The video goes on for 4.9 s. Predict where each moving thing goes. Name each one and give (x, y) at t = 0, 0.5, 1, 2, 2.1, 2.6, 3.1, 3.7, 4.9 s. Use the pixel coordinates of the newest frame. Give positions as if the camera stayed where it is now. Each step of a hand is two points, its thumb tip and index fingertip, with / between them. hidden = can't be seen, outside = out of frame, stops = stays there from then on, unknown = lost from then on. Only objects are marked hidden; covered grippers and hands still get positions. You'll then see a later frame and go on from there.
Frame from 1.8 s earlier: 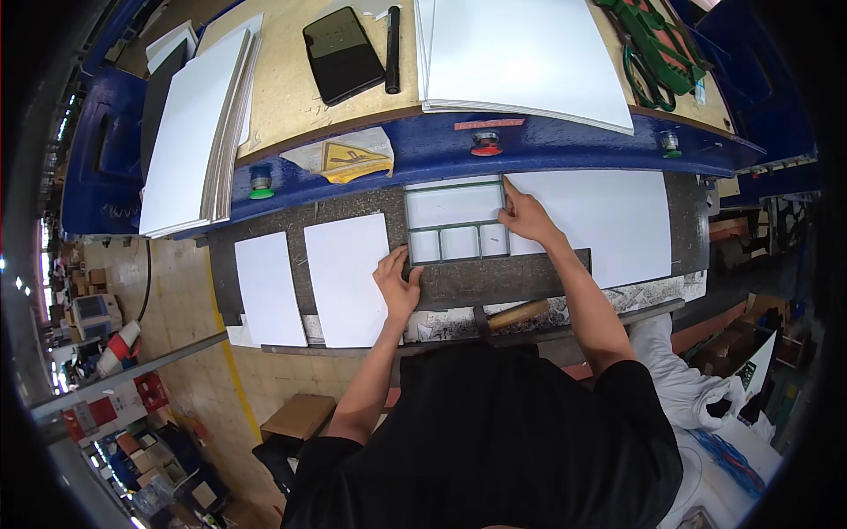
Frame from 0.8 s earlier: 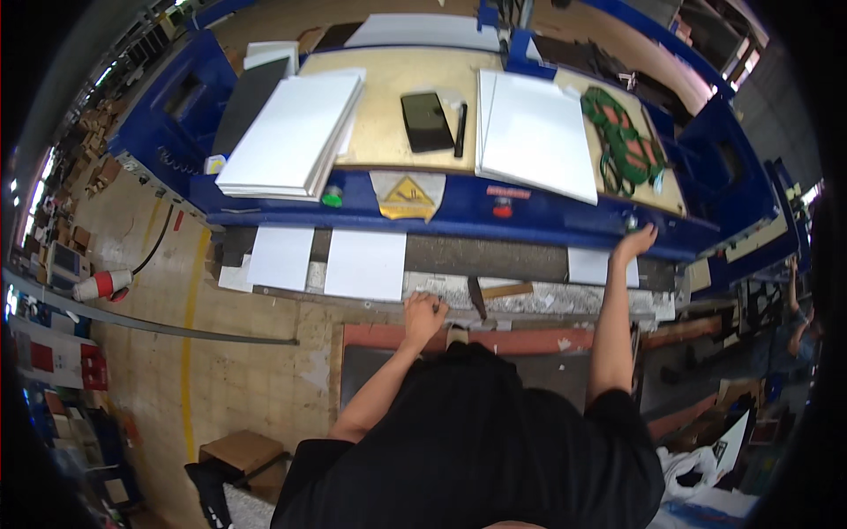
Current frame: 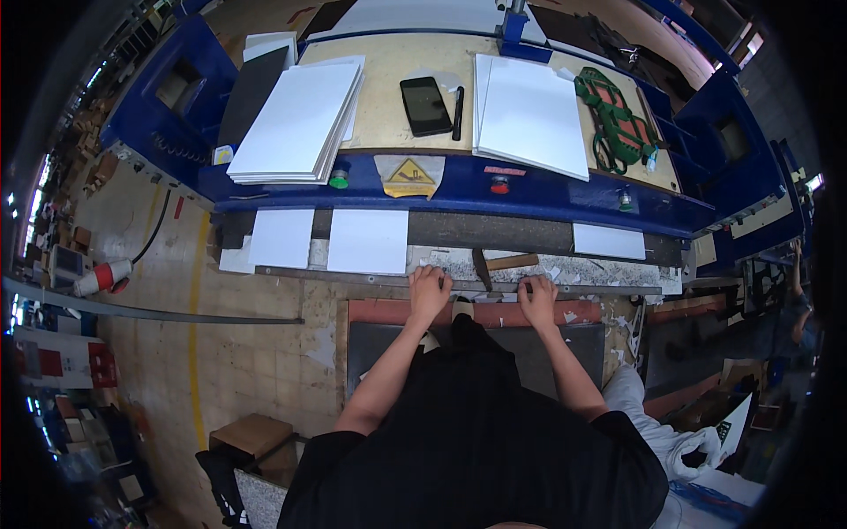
green grid cutting die: (464, 219) (464, 219) (463, 241) (461, 244) (461, 245) (457, 243) (463, 242) (464, 239) (452, 251)
wooden-handled hammer: (504, 263) (504, 263) (495, 291) (501, 320) (498, 324) (586, 300) (583, 319) (517, 345) (530, 342)
dark sliding cutting board: (450, 234) (455, 255) (470, 289) stops
cut white paper stack: hidden hidden (471, 232) (471, 232) (471, 232) (471, 232) (471, 232) (471, 232) (452, 245)
left hand: (448, 277)/(442, 279) (447, 298)/(438, 305) (481, 265)/(463, 242) (455, 273)/(457, 252) (454, 270)/(457, 249) (452, 268)/(454, 246) (454, 270)/(453, 248) (466, 265)/(454, 252) (463, 259)/(444, 273)
right hand: (523, 285)/(524, 284) (517, 309)/(520, 303) (486, 320)/(493, 320) (497, 349)/(497, 333) (495, 351)/(497, 332) (564, 318)/(557, 319) (547, 315)/(545, 318) (518, 351)/(526, 351) (535, 336)/(543, 317)

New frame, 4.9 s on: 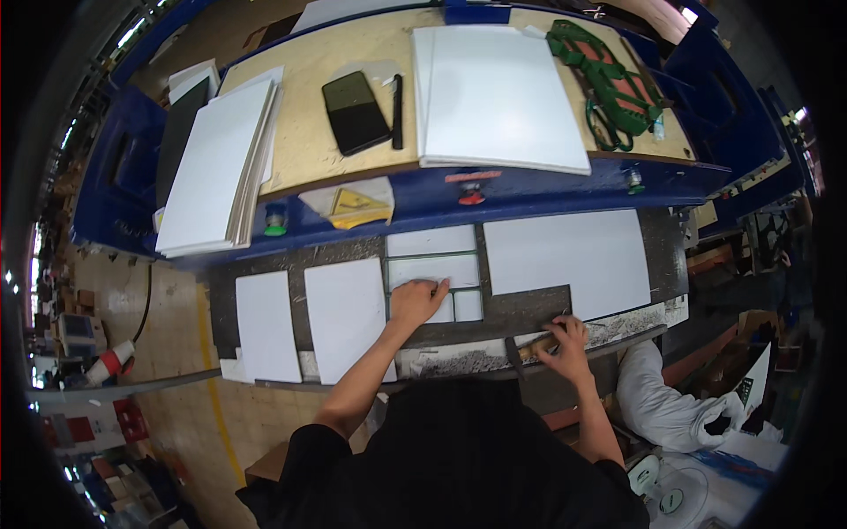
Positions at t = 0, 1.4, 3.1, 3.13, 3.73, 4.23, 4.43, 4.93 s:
green grid cutting die: (434, 282) (489, 277) (533, 252) (536, 251) (536, 253) (535, 252) (536, 252) (536, 226)
wooden-handled hammer: (536, 349) (537, 342) (537, 342) (537, 342) (537, 342) (537, 342) (537, 342) (537, 312)
dark sliding cutting board: (450, 328) (450, 328) (450, 328) (450, 328) (450, 328) (450, 328) (450, 328) (495, 277)
cut white paper stack: (434, 270) (447, 301) stops
left hand: (449, 284)/(432, 299) (511, 301)/(488, 306) (508, 293)/(489, 278) (508, 293)/(490, 277) (508, 295)/(489, 278) (508, 296)/(490, 279) (508, 295)/(491, 278) (498, 331)/(493, 333)
right hand: (539, 350)/(545, 329) (493, 262)/(496, 237) (559, 235)/(557, 208) (559, 234)/(557, 208) (559, 238)/(556, 210) (557, 238)/(557, 210) (558, 236)/(559, 210) (554, 323)/(553, 309)

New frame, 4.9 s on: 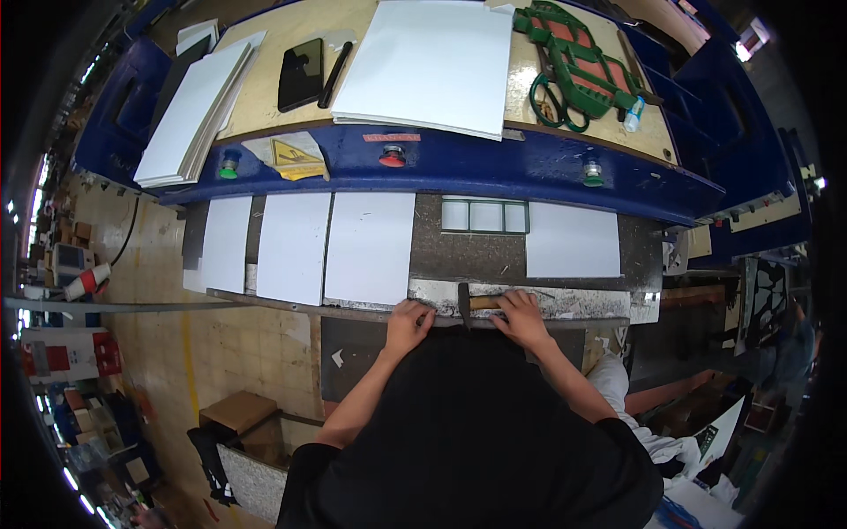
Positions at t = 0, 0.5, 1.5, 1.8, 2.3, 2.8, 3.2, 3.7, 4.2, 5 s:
green grid cutting die: (484, 212) (484, 212) (483, 230) (482, 230) (486, 221) (486, 221) (486, 221) (486, 221) (486, 221) (480, 233)
wooden-handled hammer: (487, 303) (494, 287) hidden hidden (615, 313) (615, 313) (615, 313) (615, 313) (615, 313) hidden
dark sliding cutting board: (437, 254) (437, 237) (453, 286) (453, 286) (448, 265) (439, 225) (456, 225) (459, 233) (454, 255) (447, 261)
left hand: (433, 310)/(429, 312) (436, 286)/(429, 296) (445, 265)/(442, 262) (445, 264)/(442, 262) (437, 257)/(432, 235) (450, 279)/(445, 280) (449, 275)/(442, 274) (449, 270)/(442, 272) (444, 297)/(435, 307) (484, 262)/(476, 239)
right hand: (494, 316)/(497, 300) (503, 299)/(508, 285) (523, 251)/(529, 247) (522, 250)/(528, 247) (537, 236)/(535, 240) (592, 193)/(576, 212) (530, 281)/(532, 279) (533, 276)/(536, 276) (529, 295)/(536, 305) (487, 250)/(487, 238)

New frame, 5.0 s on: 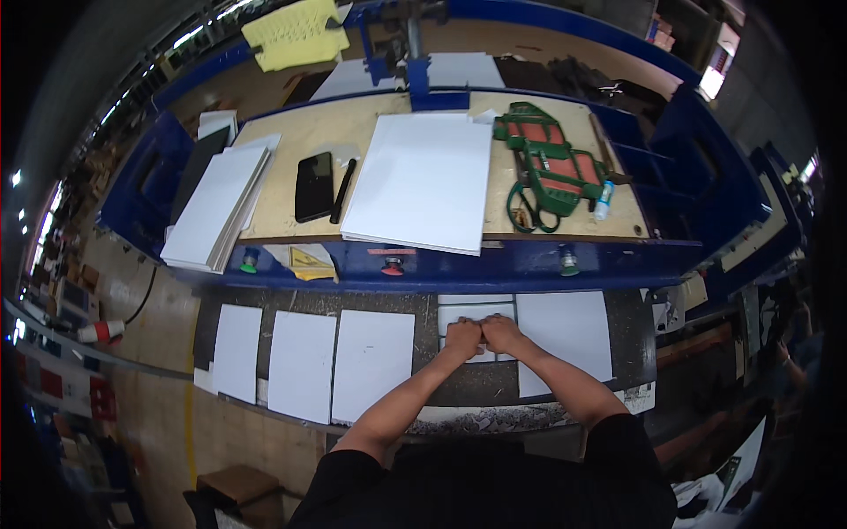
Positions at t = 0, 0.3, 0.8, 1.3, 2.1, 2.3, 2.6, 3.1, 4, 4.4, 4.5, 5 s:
wooden-handled hammer: hidden hidden hidden (581, 422) (567, 422) (527, 394) (515, 412) (503, 407) (594, 422) stops
left hand: (481, 353)/(473, 332) (479, 347)/(471, 328) (477, 356)/(469, 339) (476, 362)/(467, 340) (479, 357)/(470, 338) (477, 356)/(468, 338) (479, 357)/(470, 339) (475, 357)/(464, 338) (492, 338)/(470, 342) (492, 330)/(470, 336) (497, 331)/(473, 339) (497, 335)/(473, 344)
right hand: (483, 341)/(483, 331) (480, 336)/(482, 331) (475, 346)/(478, 336) (571, 414)/(597, 402) (543, 408)/(544, 406) (510, 407)/(515, 421) (503, 421)/(510, 427) (495, 425)/(502, 425) (564, 421)/(565, 429) (562, 419)/(562, 432) (562, 423)/(564, 436) (577, 435)/(585, 441)

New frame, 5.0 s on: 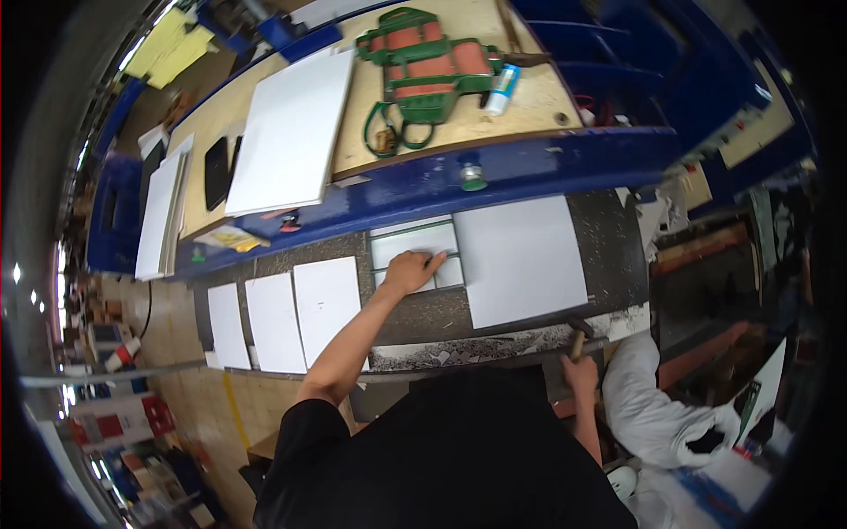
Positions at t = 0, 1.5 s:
green grid cutting die: (417, 258) (408, 308)
left hand: (442, 257)/(425, 270) (440, 322)/(420, 336)
right hand: (562, 358)/(575, 364) (406, 290)/(417, 264)

